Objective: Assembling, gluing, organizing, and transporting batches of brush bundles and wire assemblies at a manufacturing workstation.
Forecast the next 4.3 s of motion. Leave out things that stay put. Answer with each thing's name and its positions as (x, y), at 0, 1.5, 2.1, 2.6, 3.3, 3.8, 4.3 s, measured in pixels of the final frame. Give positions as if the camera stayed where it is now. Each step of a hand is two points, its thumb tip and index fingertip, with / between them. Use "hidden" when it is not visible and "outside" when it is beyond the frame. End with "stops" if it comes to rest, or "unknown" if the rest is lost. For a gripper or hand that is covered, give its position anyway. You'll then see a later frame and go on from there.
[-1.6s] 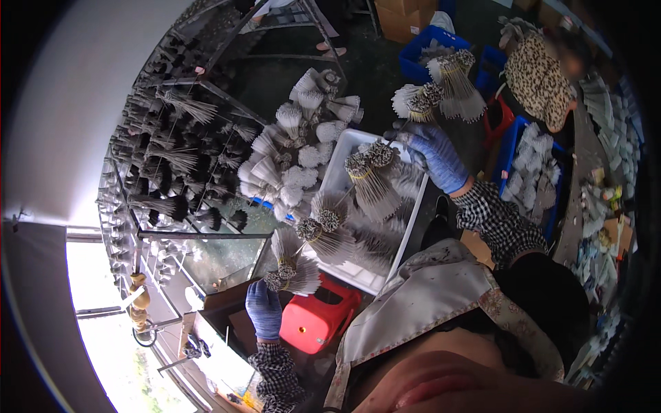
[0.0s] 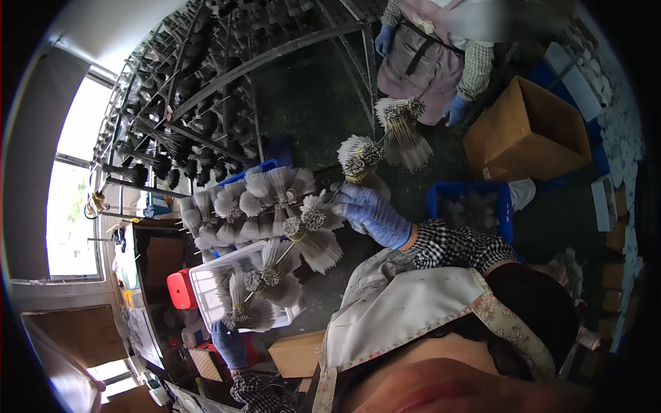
metal rod strung with brush bundles: (313, 225) (214, 20) outside outside outside outside (391, 28)
left hand: (233, 328)/(226, 320) (128, 218)/(117, 215) (160, 65)/(155, 62) (199, 10)/(191, 8) outside outside (394, 76)/(389, 75)
right hand: (340, 221)/(329, 211) outside outside outside outside outside (390, 14)/(391, 16)

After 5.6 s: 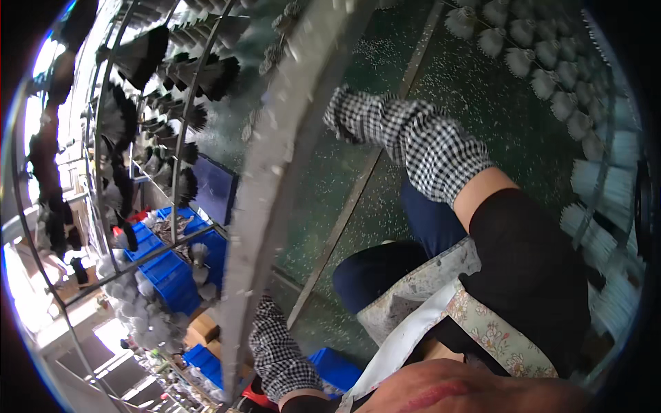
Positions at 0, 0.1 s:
metal rod strung with brush bundles: (272, 60) (253, 132)
right hand: (266, 108)/(266, 114) (252, 105)/(248, 105)

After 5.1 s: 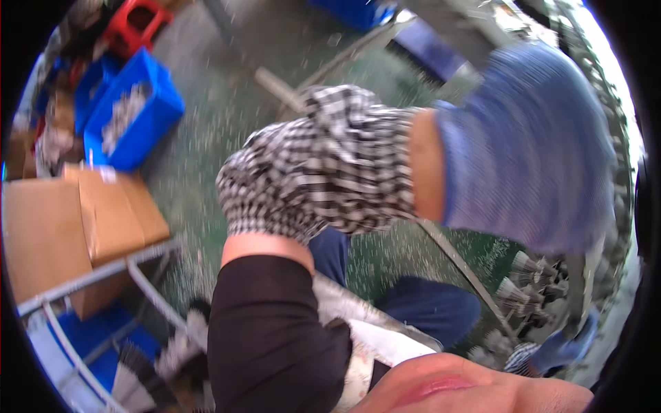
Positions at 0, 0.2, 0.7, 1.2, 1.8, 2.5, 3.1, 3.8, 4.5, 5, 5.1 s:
left hand: (564, 206)/(554, 183) (544, 248)/(540, 233) (528, 235)/(514, 231) (228, 243)/(246, 232) (79, 73)/(92, 69) (110, 7)/(114, 10) unknown
right hand: (582, 322)/(591, 306) (560, 332)/(575, 317) (540, 293)/(555, 279) (346, 76)/(375, 73) (343, 130)/(361, 126) (254, 28)/(269, 44) outside outside outside outside outside

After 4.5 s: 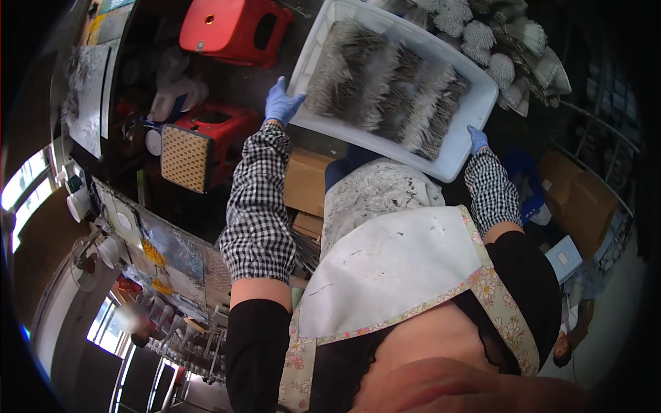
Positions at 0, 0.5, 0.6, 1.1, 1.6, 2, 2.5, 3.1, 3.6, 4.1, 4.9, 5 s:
white plastic bin: (390, 91) (374, 88) (357, 82) (242, 47) (226, 32) (235, 30) (230, 39) (239, 32) stops
bunch of loose wire brushes: (390, 91) (390, 91) (390, 91) (390, 91) (390, 91) (390, 91) (390, 91) (284, 67) (278, 66) (272, 63) (285, 47) (280, 47)
left hand: (301, 92)/(279, 78) (281, 83)/(273, 83) (255, 95)/(249, 98) (179, 113)/(179, 116) (188, 114)/(190, 115) (201, 123)/(200, 128) (204, 121)/(198, 128) (245, 16)/(227, 0) (252, 26)/(242, 4) (251, 34)/(256, 19) (232, 18)/(241, 7) (224, 16)/(233, 7)
right hand: (467, 121)/(467, 123) (485, 136)/(487, 143) (477, 127)/(480, 135) outside outside outside outside (297, 60)/(305, 64) (273, 47)/(284, 52) (252, 40)/(270, 34) (241, 31)/(253, 19) (234, 29)/(246, 17)

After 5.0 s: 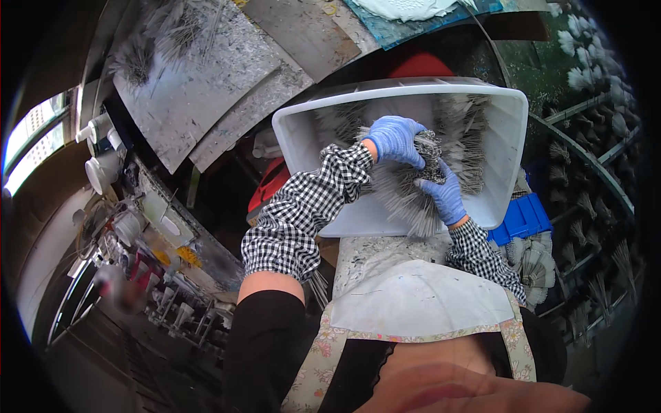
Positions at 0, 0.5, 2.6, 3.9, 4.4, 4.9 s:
bunch of loose wire brushes: (413, 170) (263, 67) (233, 21) stops
bunch of loose wire brushes: (465, 139) (465, 139) (451, 155) (435, 157) (437, 151) (431, 151)
left hand: (421, 169)/(423, 141) (244, 40)/(243, 12) (463, 123)/(459, 95) (430, 135)/(440, 111) (432, 139)/(434, 108) (417, 142)/(428, 116)
right hand: (418, 187)/(425, 161) (256, 63)/(256, 43) (447, 183)/(448, 181) (437, 169)/(443, 176) (435, 164)/(448, 171) (430, 169)/(446, 168)

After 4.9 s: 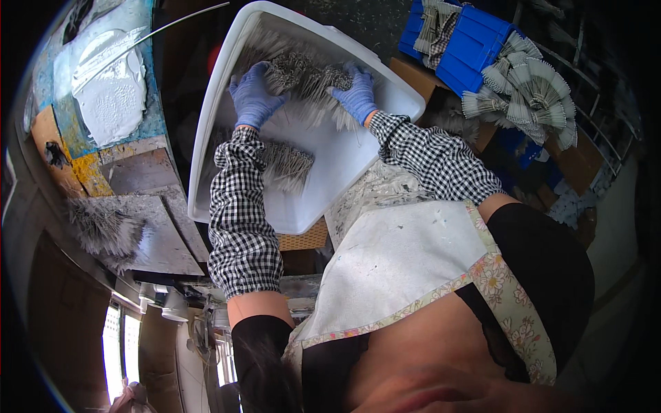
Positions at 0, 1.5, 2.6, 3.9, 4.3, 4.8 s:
bunch of loose wire brushes: (308, 85) (305, 90) (298, 119) (168, 262) (168, 230) (171, 249)
left hand: (286, 94)/(266, 62) (289, 102)/(285, 65) (290, 131)/(263, 100) (151, 269)/(140, 265) (137, 244)/(121, 242) (148, 260)/(125, 256)
right hand: (331, 91)/(346, 68) (312, 93)/(318, 65) (308, 114)/(298, 84) (143, 260)/(140, 254) (137, 240)/(132, 218) (151, 234)/(150, 228)

